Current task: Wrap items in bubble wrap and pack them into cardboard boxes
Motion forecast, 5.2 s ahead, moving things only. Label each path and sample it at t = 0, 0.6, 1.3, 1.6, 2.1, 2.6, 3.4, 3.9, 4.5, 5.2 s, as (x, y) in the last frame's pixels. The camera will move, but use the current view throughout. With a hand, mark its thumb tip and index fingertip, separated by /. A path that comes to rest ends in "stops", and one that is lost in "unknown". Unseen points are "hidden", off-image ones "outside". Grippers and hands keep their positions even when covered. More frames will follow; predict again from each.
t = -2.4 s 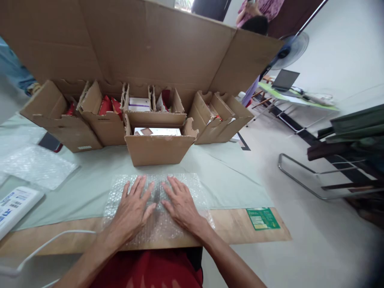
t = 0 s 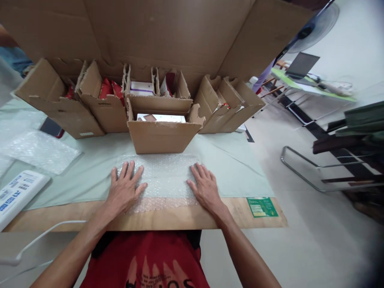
large bubble wrap sheet: (163, 182) (162, 187) (163, 182) (164, 181) (161, 186) (140, 190) (126, 174) (125, 176) (136, 181) (138, 183)
left hand: (143, 182)/(142, 168) (145, 218)/(156, 192) (125, 184)/(124, 172) (125, 178)/(119, 165) (114, 173)/(111, 160) (133, 193)/(139, 185) (125, 195)/(120, 179) (124, 203)/(128, 195) (124, 200)/(127, 192) (133, 193)/(135, 185)
right hand: (190, 179)/(191, 168) (198, 198)/(190, 196) (206, 185)/(203, 180) (206, 184)/(207, 175) (196, 187)/(197, 179) (162, 222)/(161, 201) (147, 200)/(136, 190) (143, 192)/(137, 186) (142, 196)/(137, 193) (145, 190)/(142, 183)

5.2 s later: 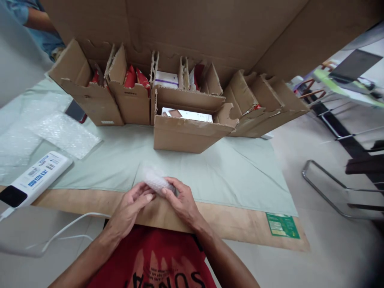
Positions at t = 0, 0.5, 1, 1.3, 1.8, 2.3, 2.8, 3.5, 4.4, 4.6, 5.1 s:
large bubble wrap sheet: (155, 181) (170, 193) (233, 175) (275, 98) (252, 109) (220, 114) (217, 117) (213, 122) (233, 168) (240, 142) (239, 119)
cardboard box holding a white carton: (191, 128) (191, 128) (191, 128) (191, 128) (191, 128) (191, 128) (191, 128) (188, 130) (200, 164) (211, 156) (227, 147)
left hand: (151, 192)/(151, 182) (168, 198)/(172, 187) (207, 135)/(212, 130) (219, 108)/(220, 117) (212, 118)/(217, 127) (185, 130)/(183, 101) (174, 137)/(167, 105) (169, 137)/(160, 118) (176, 186)/(162, 159) (187, 204)/(182, 173) (222, 215)/(226, 179)
right hand: (162, 189)/(159, 181) (169, 201)/(170, 180) (247, 169)/(245, 165) (299, 93)/(287, 98) (260, 105)/(263, 106) (225, 112)/(227, 112) (216, 121)/(213, 122) (211, 139)/(212, 134) (234, 184)/(234, 185) (244, 154)/(241, 143) unknown

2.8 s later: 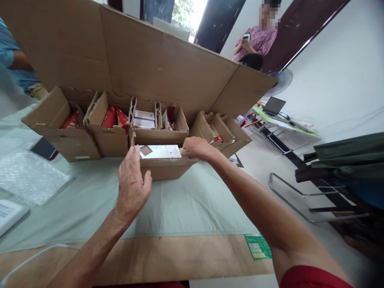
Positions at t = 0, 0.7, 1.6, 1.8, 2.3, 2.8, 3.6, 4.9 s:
large bubble wrap sheet: (185, 149) (183, 152) (202, 194) (205, 169) (202, 150) (200, 143) (200, 142) (184, 207)
cardboard box holding a white carton: (163, 162) (162, 161) (174, 194) (183, 185) (199, 175) (203, 167) (196, 165) (203, 193)
left hand: (148, 170)/(140, 144) (144, 169)/(136, 151) (150, 222)/(137, 193) (163, 241)/(156, 206) (199, 246)/(199, 205) (217, 233)/(211, 197) (186, 216)/(180, 189) (187, 253)/(190, 233)
right hand: (185, 151)/(183, 152) (182, 168)/(183, 162) (204, 210)/(205, 210) (209, 180)/(207, 169) unknown

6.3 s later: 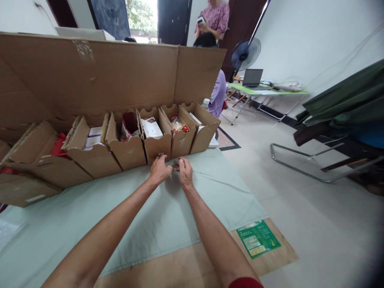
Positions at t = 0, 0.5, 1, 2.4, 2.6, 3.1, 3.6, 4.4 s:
cardboard box holding a white carton: (155, 136) (151, 126) stops
cardboard box holding a red and white packet: (127, 140) (127, 140) (119, 157) (119, 171) stops
small bubble wrap sheet: (7, 235) (7, 235) (7, 235) (7, 235) (7, 235) (25, 228) (152, 211) (144, 239)
left hand: (169, 166)/(167, 155) (151, 242)/(161, 223) (110, 252)/(118, 233) (105, 257)/(110, 228) (109, 268)/(112, 244) (92, 268)/(101, 253) (84, 254)/(89, 236) (110, 240)/(115, 220)
right hand: (181, 159)/(177, 157) (149, 154)/(146, 144) (131, 172)/(128, 170) (135, 212)/(138, 211) (65, 229)/(58, 231) (18, 238)/(22, 242) (166, 221)/(165, 219) (160, 224)/(159, 207)

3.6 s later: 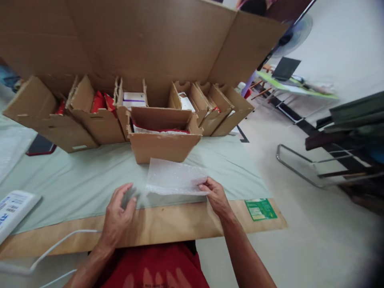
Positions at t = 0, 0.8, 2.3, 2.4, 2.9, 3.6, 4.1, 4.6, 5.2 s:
small bubble wrap sheet: (177, 178) (170, 198) (173, 188) (172, 190) (177, 188) (168, 191) (167, 198) (162, 191) (158, 189)
left hand: (134, 196)/(133, 186) (151, 191)/(154, 178) (148, 209)/(151, 184) (153, 206)/(153, 184) (156, 183)/(154, 173) (143, 188)/(141, 173) (151, 186)/(153, 173) (155, 213)/(163, 209) (154, 213)/(159, 202)
right hand: (199, 185)/(196, 184) (190, 187)/(190, 175) (204, 190)/(199, 195) (201, 189)/(197, 193) (200, 191)/(201, 182) (187, 190)/(190, 178) (183, 213)/(177, 201) (185, 215)/(183, 197) (167, 195)/(166, 180)

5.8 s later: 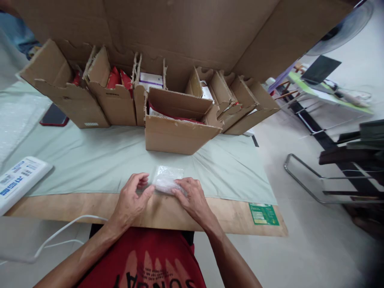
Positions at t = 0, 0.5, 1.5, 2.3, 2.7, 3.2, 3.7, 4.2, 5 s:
cardboard box holding a red and white packet: (181, 126) (181, 126) (181, 126) (181, 126) (181, 126) (181, 126) (181, 126) (185, 135) (175, 157)
small bubble wrap sheet: (168, 180) (163, 186) (185, 186) (172, 111) (168, 111) (176, 115) (183, 108) (181, 121) (172, 142)
left hand: (151, 185)/(149, 177) (163, 187)/(157, 177) (168, 190)/(178, 188) (177, 126)/(173, 128) (177, 124)/(176, 125) (176, 124)/(175, 123) (157, 129)/(138, 102) (164, 137)/(151, 113) (144, 166)/(132, 136)
right hand: (174, 187)/(171, 182) (173, 191)/(174, 186) (193, 192)/(184, 176) (184, 109)/(179, 109) (177, 112)/(169, 114) (182, 117)/(182, 117) (237, 111)/(234, 114) (203, 146)/(206, 136) (200, 182)/(211, 159)

